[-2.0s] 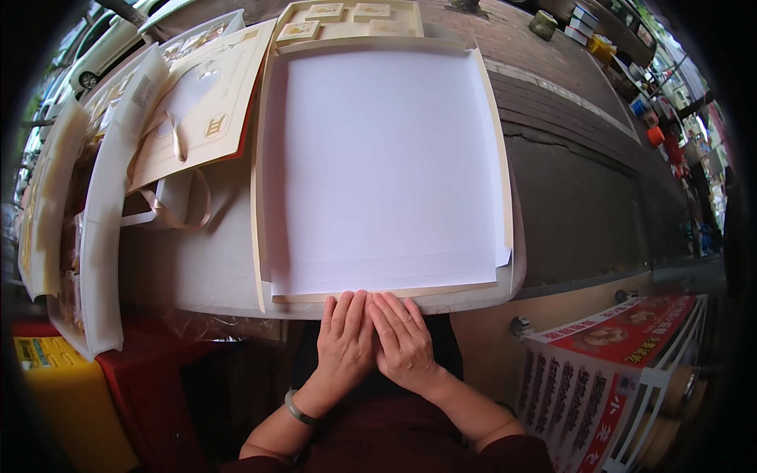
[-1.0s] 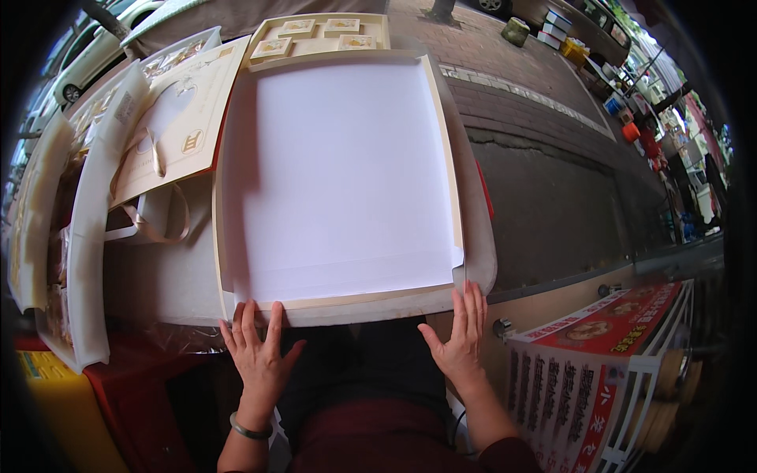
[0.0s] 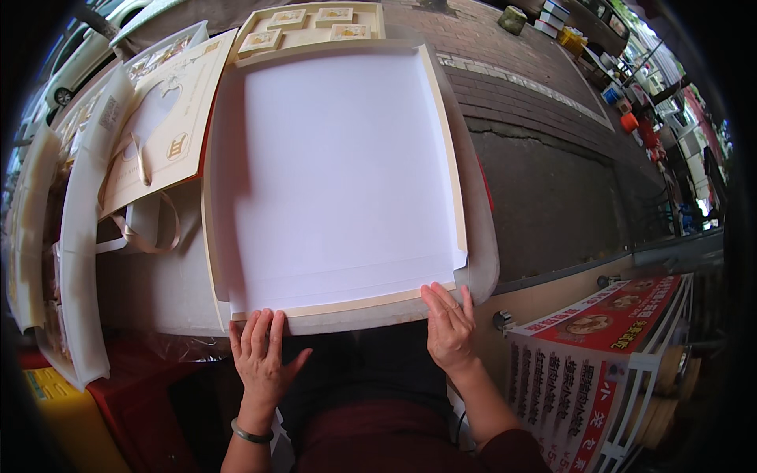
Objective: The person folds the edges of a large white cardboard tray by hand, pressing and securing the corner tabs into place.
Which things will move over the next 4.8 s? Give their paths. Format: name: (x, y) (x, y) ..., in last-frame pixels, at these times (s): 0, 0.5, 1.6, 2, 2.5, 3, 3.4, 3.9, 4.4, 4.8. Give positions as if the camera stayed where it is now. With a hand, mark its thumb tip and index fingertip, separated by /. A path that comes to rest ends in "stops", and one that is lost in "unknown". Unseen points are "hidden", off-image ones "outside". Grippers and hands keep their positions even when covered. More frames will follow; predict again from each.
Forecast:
large white cardboard tray with cream edges: (336, 171) (334, 171) (333, 195) (331, 192) (335, 186) (342, 176) stops
left hand: (302, 348)/(282, 313) (295, 348)/(280, 311) (303, 339)/(311, 330) (303, 323)/(303, 319) (303, 313)/(296, 315) (304, 305)/(285, 309) (302, 306)/(284, 311) (334, 333)/(313, 304) (343, 324)/(337, 300) (286, 325)/(288, 311)
right hand: (431, 308)/(425, 290) (446, 313)/(453, 298) (399, 320)/(398, 316) (400, 303)/(403, 303) (394, 295)/(402, 297) (387, 289)/(397, 293) (386, 291)/(396, 292) (373, 310)/(376, 294) (347, 326)/(345, 298) (397, 319)/(402, 290)

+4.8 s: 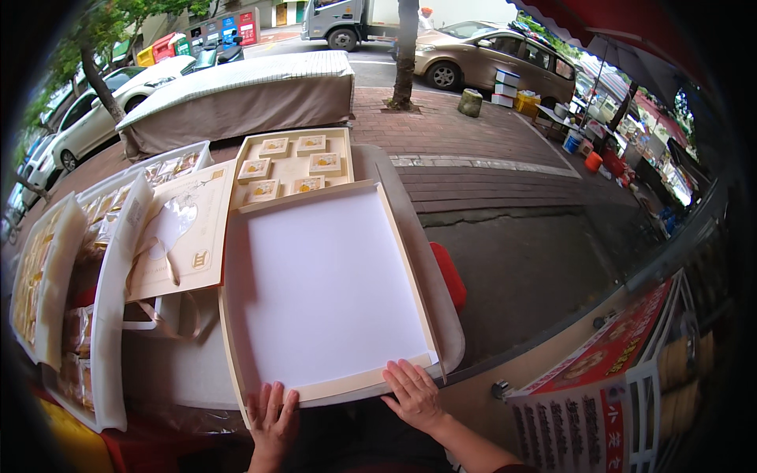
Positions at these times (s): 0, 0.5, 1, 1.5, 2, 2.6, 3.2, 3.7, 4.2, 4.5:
left hand: (291, 406)/(292, 394) (302, 419)/(295, 396) (300, 420)/(289, 398) (349, 406)/(334, 383) (346, 415)/(328, 384) (304, 410)/(305, 394) (319, 423)/(315, 398) (300, 430)/(298, 400) (305, 436)/(290, 398) (330, 424)/(300, 387)
right hand: (386, 397)/(385, 371) (400, 394)/(392, 371) (404, 392)/(402, 364) (350, 405)/(345, 380) (364, 406)/(359, 374) (414, 394)/(409, 360) (420, 399)/(416, 366) (418, 403)/(416, 368) (408, 407)/(411, 370) (378, 413)/(387, 371)

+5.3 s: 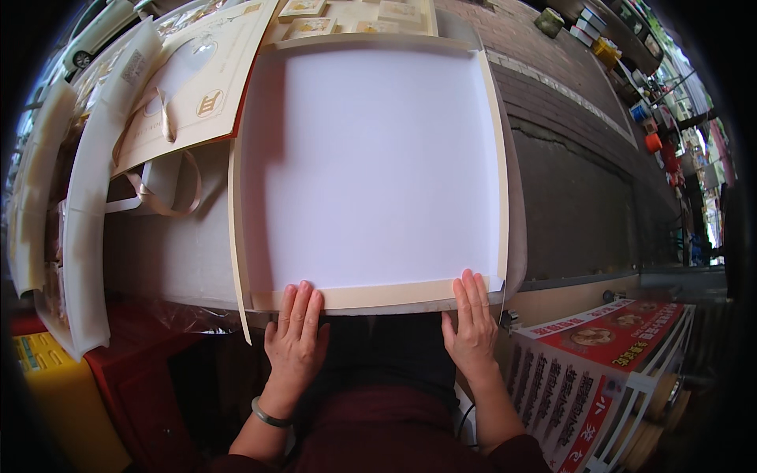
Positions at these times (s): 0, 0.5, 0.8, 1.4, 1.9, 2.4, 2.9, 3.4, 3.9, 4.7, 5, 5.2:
left hand: (318, 323)/(317, 290) (314, 318)/(309, 287) (323, 311)/(325, 287) (318, 311)/(318, 298) (310, 313)/(320, 299) (287, 324)/(298, 299) (279, 317)/(284, 299) (267, 314)/(272, 300) (270, 314)/(277, 299) (310, 305)/(296, 299) (313, 294)/(290, 296) (314, 290)/(287, 295)
right hand: (449, 313)/(456, 279) (440, 316)/(456, 277) (420, 309)/(437, 275) (427, 310)/(436, 292) (438, 308)/(445, 292) (461, 306)/(464, 291) (469, 305)/(472, 289) (472, 300)/(476, 287) (472, 299)/(476, 287) (414, 302)/(425, 292) (411, 292)/(427, 290) (406, 289)/(428, 292)

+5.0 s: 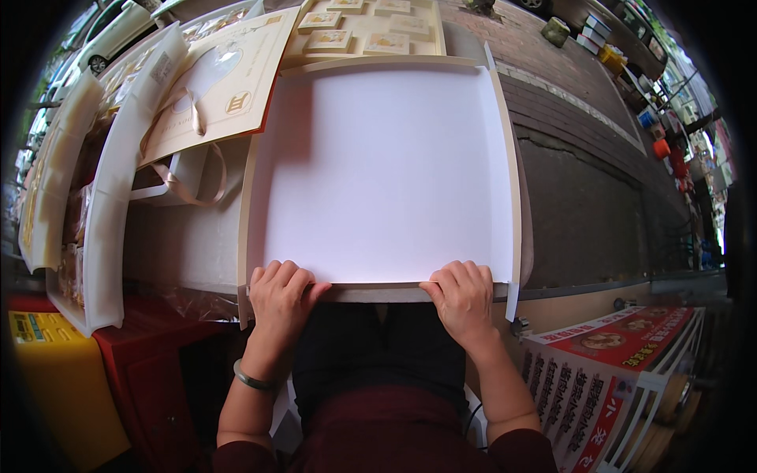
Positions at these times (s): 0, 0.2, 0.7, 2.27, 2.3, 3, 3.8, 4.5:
left hand: (328, 285)/(306, 286) (329, 281)/(303, 285) (353, 290)/(337, 287) (340, 278)/(304, 285) (340, 277)/(304, 285) (369, 301)/(367, 267) (321, 305)/(323, 270) (347, 303)/(353, 269)
right hand: (422, 286)/(437, 283) (417, 282)/(438, 284) (386, 292)/(395, 284) (417, 277)/(442, 278) (417, 276)/(442, 278) (375, 314)/(376, 270) (447, 302)/(467, 259) (420, 304)/(423, 264)

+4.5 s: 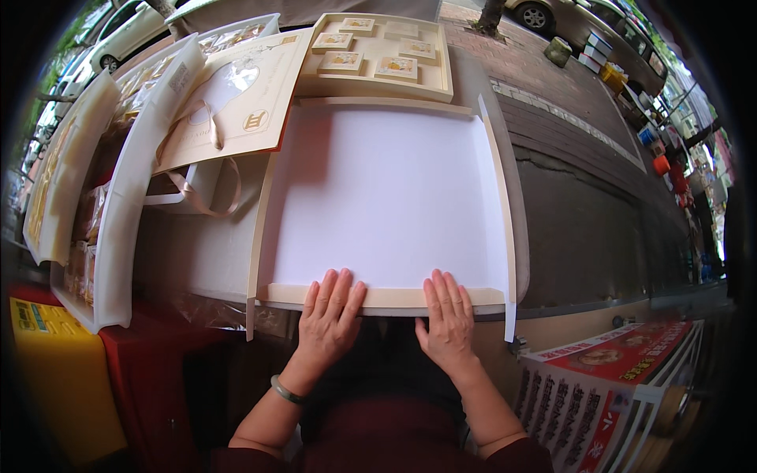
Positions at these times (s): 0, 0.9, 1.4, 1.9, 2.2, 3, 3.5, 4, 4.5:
large white cardboard tray with cream edges: (388, 197) (392, 201) (392, 208) stops
left hand: (352, 315)/(360, 283) (319, 320)/(310, 290) (310, 325)/(301, 298) (305, 323)/(300, 318) (309, 327)/(303, 302) (363, 337)/(382, 333) stops
right hand: (423, 319)/(428, 280) (446, 321)/(459, 308) (443, 324)/(465, 292) (449, 321)/(459, 317) (531, 306)/(532, 293) (508, 288)/(515, 288) (508, 285)/(509, 280) (499, 283)/(505, 279) (510, 301)/(498, 282)

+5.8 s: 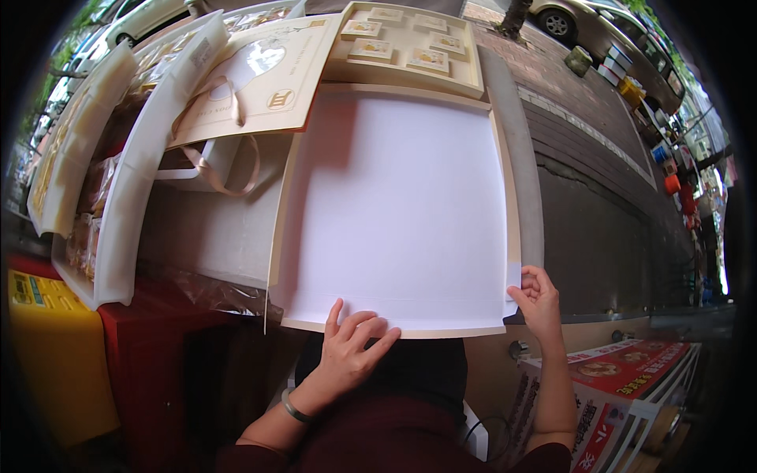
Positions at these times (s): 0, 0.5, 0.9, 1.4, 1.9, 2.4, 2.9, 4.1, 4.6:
left hand: (377, 338)/(396, 330) (270, 277)/(254, 268) (268, 276)/(262, 273) (286, 276)/(281, 272) (284, 277)/(277, 273) (282, 272)/(276, 270) (275, 294)/(286, 274) (295, 328)/(294, 275) (267, 342)/(294, 272)
right hand: (508, 288)/(515, 272) (511, 286)/(519, 267) (508, 286)/(517, 267) (507, 288)/(515, 268) (507, 293)/(516, 273) (505, 293)/(515, 273) (506, 293)/(515, 272) (480, 324)/(509, 287) (470, 331)/(508, 284)

